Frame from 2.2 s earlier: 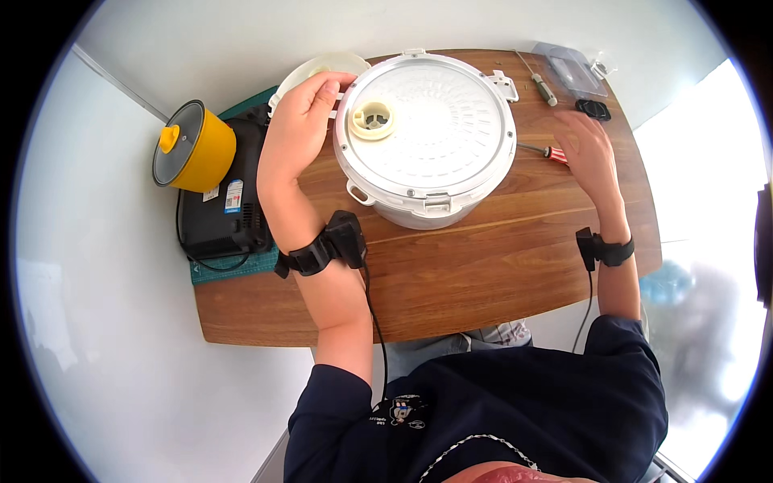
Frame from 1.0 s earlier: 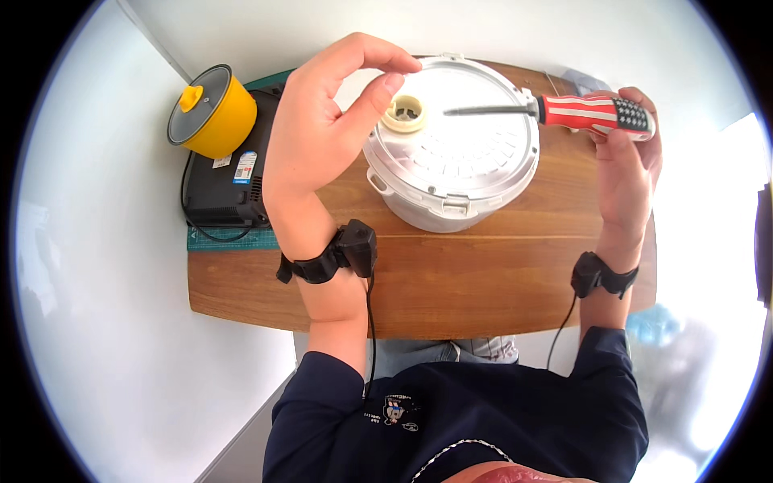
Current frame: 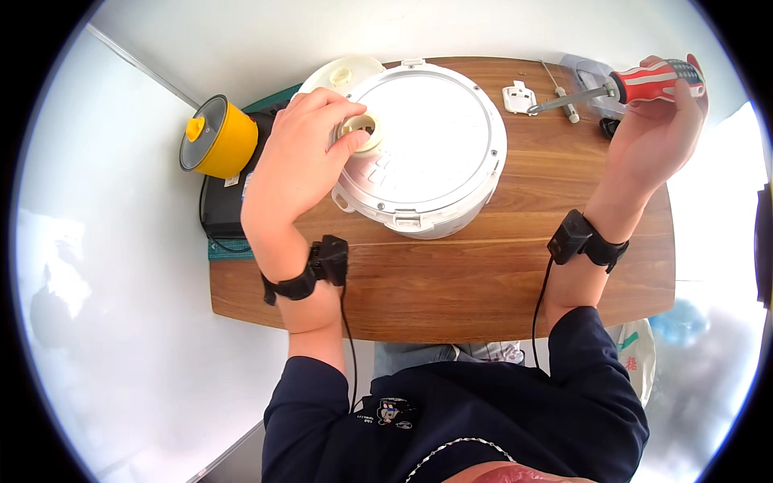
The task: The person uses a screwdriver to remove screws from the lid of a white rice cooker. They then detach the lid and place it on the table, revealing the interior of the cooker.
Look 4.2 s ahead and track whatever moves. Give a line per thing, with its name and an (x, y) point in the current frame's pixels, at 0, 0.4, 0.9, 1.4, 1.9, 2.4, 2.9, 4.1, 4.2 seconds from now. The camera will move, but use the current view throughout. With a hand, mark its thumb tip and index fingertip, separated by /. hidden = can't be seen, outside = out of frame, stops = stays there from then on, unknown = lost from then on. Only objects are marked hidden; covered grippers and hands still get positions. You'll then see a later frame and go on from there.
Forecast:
American flag pattern screwdriver: (633, 86) (643, 88) (640, 86) (671, 102) (661, 108) (656, 102) (643, 77) (455, 95) (459, 92)
cream plastic steam valve: (361, 133) (363, 132) (361, 132) (508, 39) (483, 66) (485, 81) hidden hidden hidden
left hand: (361, 134)/(360, 110) (358, 141)/(356, 117) (352, 139)/(366, 115) (513, 47)/(517, 29) (490, 67)/(490, 63) (493, 77)/(495, 65) (522, 72)/(525, 36) (426, 178)/(427, 156) (425, 177)/(427, 156)
right hand: (679, 85)/(681, 60) (686, 92)/(680, 68) (682, 92)/(671, 77) (700, 114)/(693, 102) (692, 116)/(686, 103) (690, 108)/(682, 98) (685, 89)/(673, 70) (483, 35)/outside (488, 32)/outside

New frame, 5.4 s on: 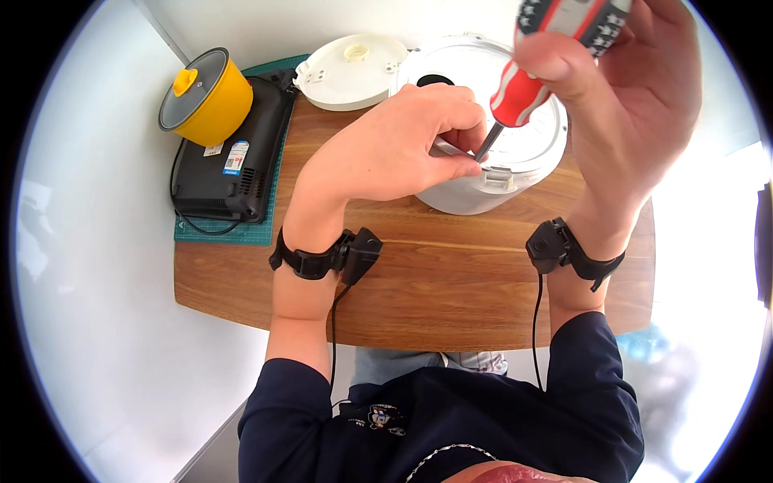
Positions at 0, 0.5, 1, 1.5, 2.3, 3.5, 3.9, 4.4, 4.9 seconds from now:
small metal screw: (476, 161) (472, 159) (464, 159) (464, 159) (464, 161) (461, 158) (461, 157) (463, 155) (467, 152)

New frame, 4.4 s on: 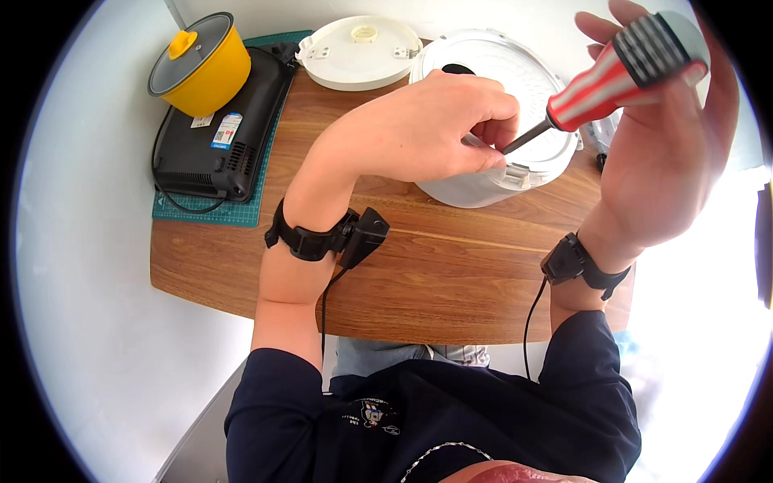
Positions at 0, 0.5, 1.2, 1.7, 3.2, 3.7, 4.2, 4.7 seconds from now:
American flag pattern screwdriver: (594, 92) (594, 90) (621, 102) (678, 162) (692, 203) (681, 179) stops
round metal inner lid plate: (500, 89) (500, 89) (500, 89) (500, 89) (500, 89) (515, 100) (569, 53) (332, 48)
small metal screw: (501, 153) (502, 149) (518, 146) hidden (564, 149) stops
left hand: (495, 162)/(488, 140) (502, 168)/(490, 142) (514, 156)/(497, 135) (508, 123)/(526, 113) (583, 235)/(591, 227) (497, 172)/(500, 82) (537, 135)/(518, 32) (358, 87)/(316, 51)

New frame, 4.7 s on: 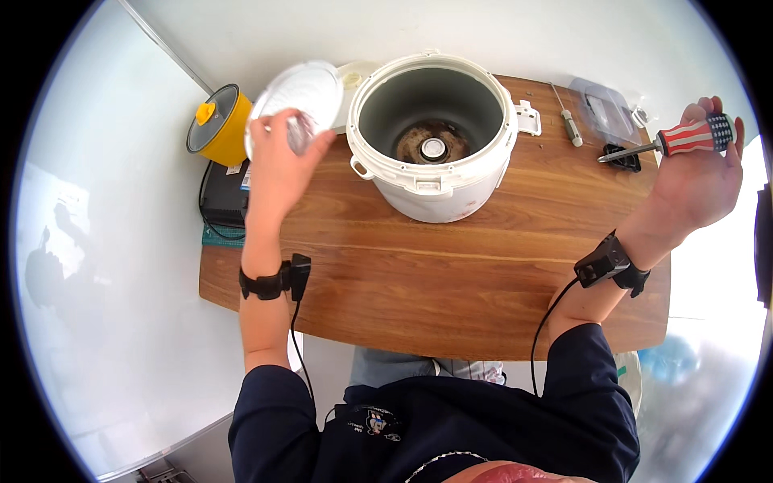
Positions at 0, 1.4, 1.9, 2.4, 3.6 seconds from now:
American flag pattern screwdriver: (676, 140) (665, 134) (664, 133) (659, 129) (652, 122)
round metal inner lid plate: (295, 111) (337, 184) stops
white plastic lid frame ring: (432, 121) (435, 124) (432, 97) (429, 29) (461, 147)
left hand: (328, 134)/(294, 112) (392, 176)/(394, 153) (379, 133)/(379, 110) (339, 29)/(350, 16) (399, 64)/(402, 41)
right hand: (726, 150)/(726, 113) (719, 136)/(716, 98) (718, 137)/(715, 96) (713, 129)/(711, 90) (697, 95)/(702, 69)

